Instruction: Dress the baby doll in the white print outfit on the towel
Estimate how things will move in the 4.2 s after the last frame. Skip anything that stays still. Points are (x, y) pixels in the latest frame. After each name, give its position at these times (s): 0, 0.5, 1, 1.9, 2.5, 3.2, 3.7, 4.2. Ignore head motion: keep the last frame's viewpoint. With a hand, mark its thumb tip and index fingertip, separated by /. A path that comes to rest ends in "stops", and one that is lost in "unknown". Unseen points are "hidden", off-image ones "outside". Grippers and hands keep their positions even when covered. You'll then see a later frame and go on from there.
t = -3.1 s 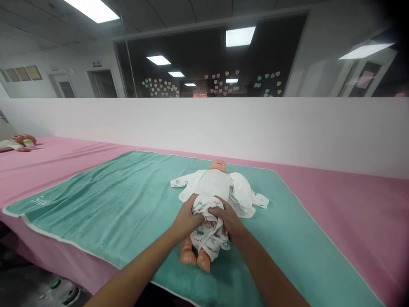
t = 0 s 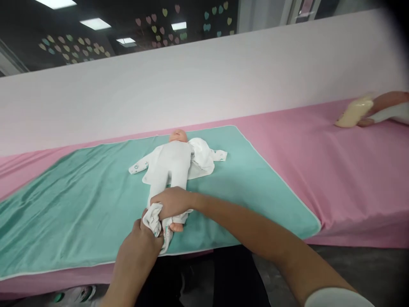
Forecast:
white print baby pants: (160, 222) (158, 224) (154, 218) (164, 199) (162, 196) (169, 197) (172, 193) (174, 190)
left hand: (159, 228)/(154, 215) (158, 225)/(152, 223) (150, 219)/(149, 207) (147, 189)/(155, 182) (141, 188)/(140, 189) (140, 176)/(145, 172) (142, 177)/(145, 167) (154, 173)/(154, 171)
right hand: (157, 219)/(158, 213) (156, 215)/(160, 207) (155, 210)/(158, 204) (173, 176)/(171, 172) (174, 173)/(180, 177) (181, 181)/(185, 181) (188, 166)/(192, 163) (188, 161)/(181, 157)

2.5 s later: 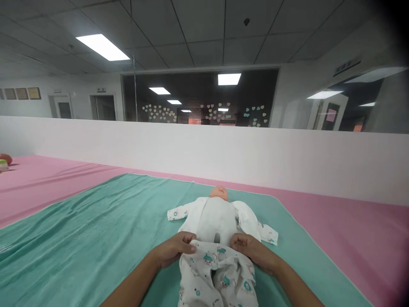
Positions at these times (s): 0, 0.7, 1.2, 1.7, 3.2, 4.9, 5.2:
white print baby pants: (216, 275) (220, 279) (218, 271) (219, 266) (220, 249) (219, 248) (225, 255)
left hand: (197, 250)/(190, 249) (194, 231)/(197, 228) (196, 234)/(198, 220) (202, 230)/(202, 228) (205, 213)/(203, 218) (206, 224)/(202, 220) (205, 231)/(203, 222)
right hand: (234, 244)/(236, 252) (240, 260)/(240, 261) (238, 236)/(242, 234) (238, 229)/(229, 220) (232, 214)/(236, 218) (235, 222)/(242, 230) (236, 224)/(238, 222)

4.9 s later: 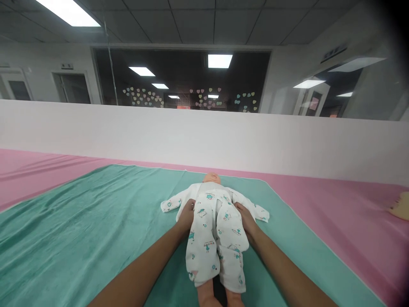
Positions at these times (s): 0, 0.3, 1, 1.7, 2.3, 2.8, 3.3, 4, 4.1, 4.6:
white print baby pants: (216, 232) (221, 237) (221, 244) (220, 237) (220, 239) (224, 240) (221, 235) (221, 236) (221, 235) (226, 227)
baby doll: (214, 213) (217, 219) (216, 221) (215, 216) (215, 218) (218, 218) (217, 216) (218, 222) (218, 222) (221, 214)
left hand: (202, 211)/(198, 207) (201, 217)/(199, 209) (205, 205)/(203, 201) (202, 195)/(200, 197) (200, 200)/(195, 203) (202, 202)/(198, 206) (198, 192)/(197, 197) (190, 215)/(189, 216) (200, 227)/(202, 225) (206, 231)/(210, 220)
right hand: (231, 206)/(237, 213) (231, 208)/(233, 206) (228, 201)/(225, 201) (224, 191)/(224, 197) (220, 190)/(223, 196) (226, 191)/(230, 199) (228, 190)/(232, 197) (232, 233)/(228, 215) (230, 247)/(225, 224) unknown

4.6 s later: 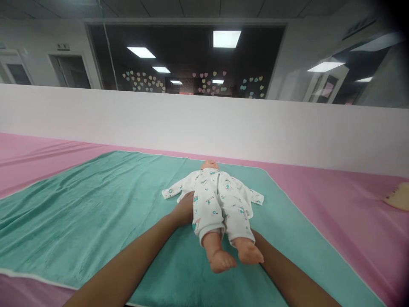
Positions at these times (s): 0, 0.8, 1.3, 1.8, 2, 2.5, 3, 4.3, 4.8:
white print baby pants: (220, 206) (218, 213) (213, 214) stops
white print baby shirt: (228, 182) (195, 191) (196, 191) (213, 186) (210, 186) (213, 185) (213, 184) (213, 186) (215, 192)
baby doll: (217, 196) (218, 203) stops
left hand: (203, 210)/(207, 201) (184, 190)/(183, 192) (183, 193)/(177, 193) (190, 192)/(191, 195) (188, 189)/(191, 192) (201, 179)/(202, 180) (198, 183)/(200, 180) (204, 185)/(211, 190) (204, 177)/(206, 175)

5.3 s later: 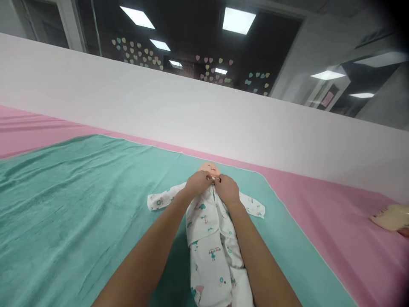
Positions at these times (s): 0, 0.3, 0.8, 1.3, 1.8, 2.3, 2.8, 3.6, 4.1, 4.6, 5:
left hand: (212, 180)/(211, 182) (212, 176)/(211, 182) (214, 179)/(214, 180) (214, 180)/(213, 179) (218, 184)/(216, 178) (215, 183)/(216, 178) (214, 183)/(215, 180) (214, 183)/(215, 180) (211, 181)/(219, 180) (210, 186)/(213, 185) (215, 196)/(216, 196)
right hand: (218, 178)/(217, 183) (221, 175)/(218, 177) (220, 178)/(218, 178) (217, 186)/(210, 185) (220, 191)/(216, 188) (219, 183)/(216, 185) (216, 184)/(214, 184) (218, 184)/(217, 184) (220, 182)/(220, 184) (214, 195)/(219, 195) (220, 199)/(220, 199)

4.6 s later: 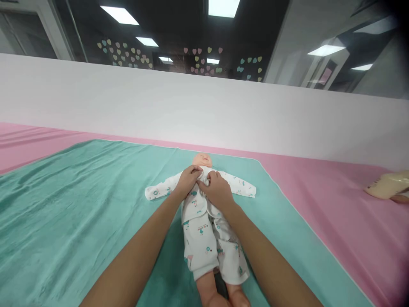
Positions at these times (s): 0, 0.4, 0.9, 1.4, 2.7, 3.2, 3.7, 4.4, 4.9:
left hand: (200, 173)/(203, 172) (204, 180)/(206, 181) (202, 178)/(203, 179) (202, 177)/(205, 180) (203, 181)/(205, 178) (202, 182)/(202, 179) (203, 183)/(198, 179) (203, 183)/(203, 180) (204, 184)/(202, 180)
right hand: (203, 180)/(209, 180) (209, 183)/(210, 184) (209, 181)/(209, 184) (209, 181)/(209, 179) (206, 187)/(203, 187) (209, 184)/(208, 179) (207, 185)/(207, 179) (208, 185)/(208, 181) (208, 185)/(208, 183)

